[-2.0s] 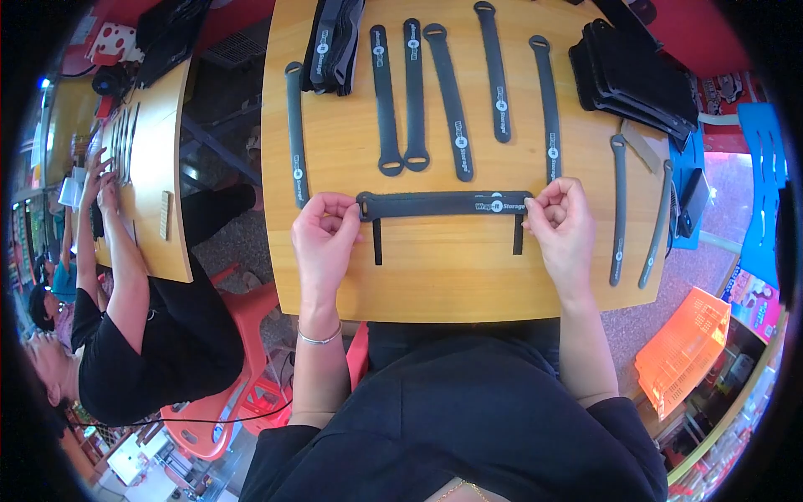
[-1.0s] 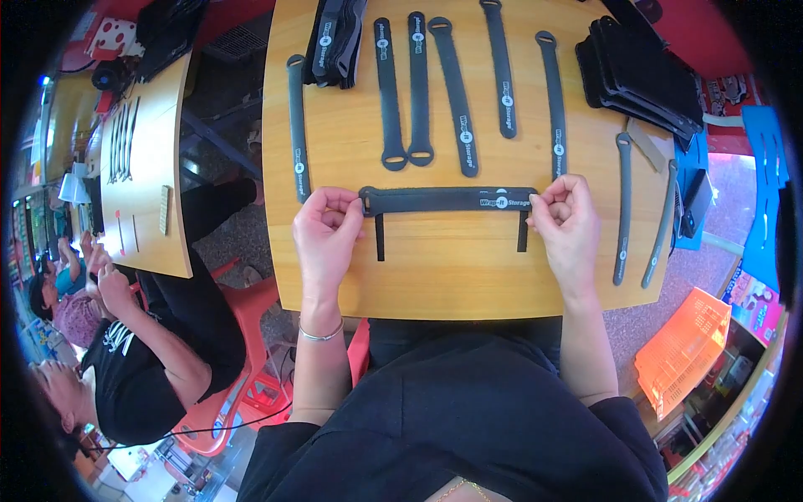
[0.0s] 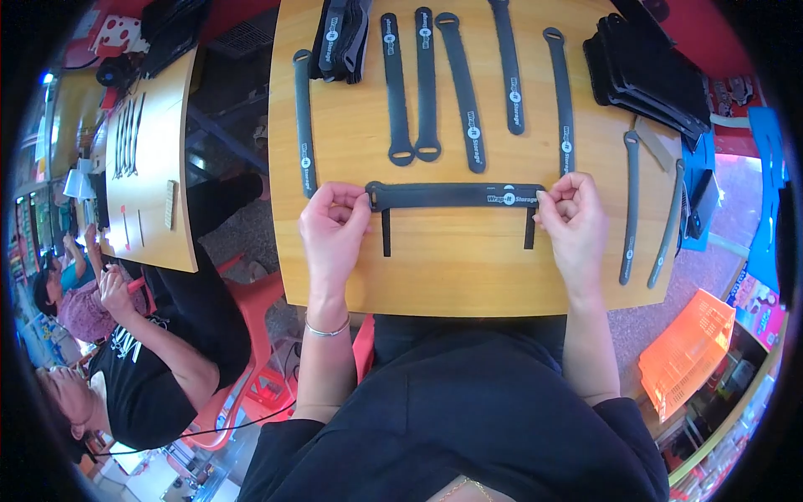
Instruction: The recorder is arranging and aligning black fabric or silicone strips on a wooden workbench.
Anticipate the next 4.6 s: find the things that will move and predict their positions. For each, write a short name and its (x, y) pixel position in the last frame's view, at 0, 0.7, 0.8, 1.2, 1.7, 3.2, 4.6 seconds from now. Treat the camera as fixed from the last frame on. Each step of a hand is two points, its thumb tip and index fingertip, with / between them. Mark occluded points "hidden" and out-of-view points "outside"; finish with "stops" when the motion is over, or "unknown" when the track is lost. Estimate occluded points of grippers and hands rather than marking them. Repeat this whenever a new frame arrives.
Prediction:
black cable tie strap with white logo: (632, 207) (632, 207) (632, 207) (632, 207) (632, 207) (575, 276) (457, 214)
left hand: (368, 194)/(365, 193) (369, 195)/(366, 192) (370, 195)/(366, 194) (360, 199)/(359, 191) (455, 236)/(464, 192) (521, 280)/(505, 212) (365, 208)/(363, 203)
right hand: (545, 191)/(559, 186) (544, 189)/(559, 182) (544, 190)/(559, 181) (567, 190)/(573, 179) (495, 249)/(522, 190) (602, 277)/(607, 268) (546, 211)/(547, 197)

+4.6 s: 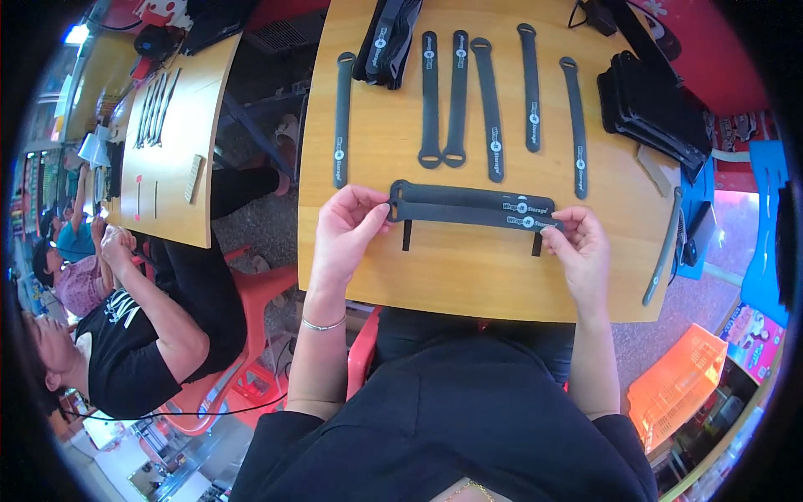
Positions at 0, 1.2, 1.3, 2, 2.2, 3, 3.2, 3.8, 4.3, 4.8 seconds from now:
left hand: (389, 203)/(388, 198) (394, 197)/(390, 189) (394, 197)/(391, 188) (392, 197)/(384, 182) (391, 197)/(383, 182) unknown

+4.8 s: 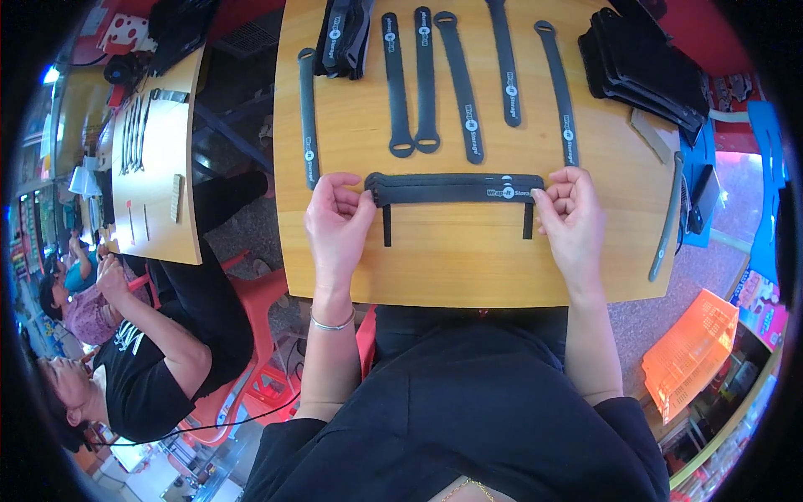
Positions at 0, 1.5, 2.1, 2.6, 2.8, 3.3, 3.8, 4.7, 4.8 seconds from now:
black cable tie strap with white logo: (670, 217) (670, 217) (670, 217) (670, 217) (670, 217) (670, 217) (670, 217) (631, 226) (508, 297)
left hand: (371, 193)/(362, 181) (478, 231)/(472, 182) (487, 247)/(482, 185) (458, 239)/(429, 173) (451, 238)/(417, 175) (470, 241)/(435, 172) (470, 247)/(451, 179) (484, 299)/(438, 202) (463, 304)/(426, 200)
right hand: (540, 189)/(556, 176) (538, 188)/(552, 174) (538, 189)/(553, 174) (550, 196)/(559, 174) (519, 218)/(537, 176) (476, 236)/(501, 176) (575, 210)/(589, 183) (640, 269)/(648, 259) (562, 304)/(567, 295)

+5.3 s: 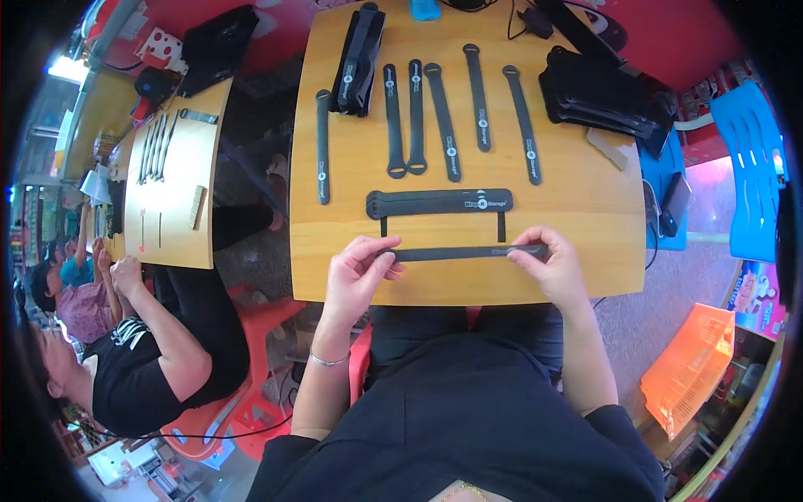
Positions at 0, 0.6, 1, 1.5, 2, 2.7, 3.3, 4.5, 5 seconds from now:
black cable tie strap with white logo: (459, 254) (443, 217) stops
left hand: (392, 251)/(399, 239) (375, 220)/(371, 212) (370, 216)/(368, 212) stops
right hand: (516, 250)/(517, 242) (522, 215)/(523, 204) (519, 215)/(522, 203) (518, 213)/(527, 198) unknown

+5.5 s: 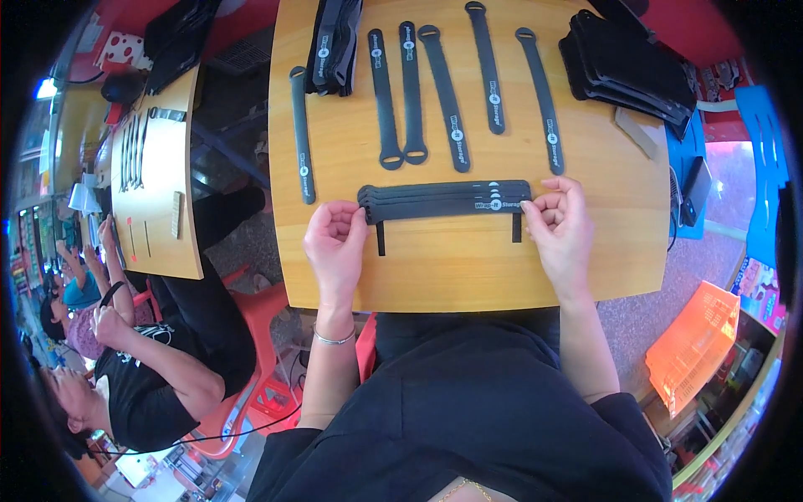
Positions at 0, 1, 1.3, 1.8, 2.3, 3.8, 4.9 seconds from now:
black cable tie strap with white logo: (444, 208) (444, 209) (444, 208) (462, 214) stops
right hand: (529, 202)/(548, 182) (530, 202)/(549, 184) (530, 201)/(545, 184) (499, 234)/(500, 198) (492, 227)/(492, 192) (482, 214)/(488, 167) (491, 210)/(492, 165)

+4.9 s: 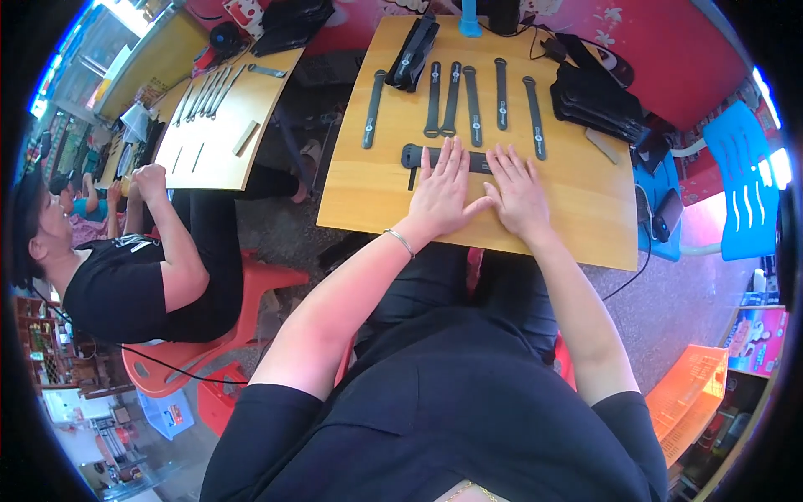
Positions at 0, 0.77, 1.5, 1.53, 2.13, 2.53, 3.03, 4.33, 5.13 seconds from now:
black cable tie strap with white logo: (534, 117) (534, 117) (544, 133) (544, 132) (539, 133) (536, 127) (516, 123) (445, 185) (458, 176)
left hand: (492, 197)/(467, 147) (487, 192)/(465, 146) (480, 200)/(479, 170) (479, 199)/(480, 174) (503, 154)/(505, 142) (541, 104)/(528, 98) (537, 98)/(533, 88) (389, 163)/(388, 156) (398, 172)/(400, 164)
right hand: (492, 182)/(496, 149) (541, 165)/(543, 149) (543, 145)/(557, 141) (544, 147)/(557, 143) (539, 142)/(545, 137) (535, 125)/(534, 120) (560, 111)/(568, 75) (484, 203)/(483, 199) (525, 186)/(521, 177)

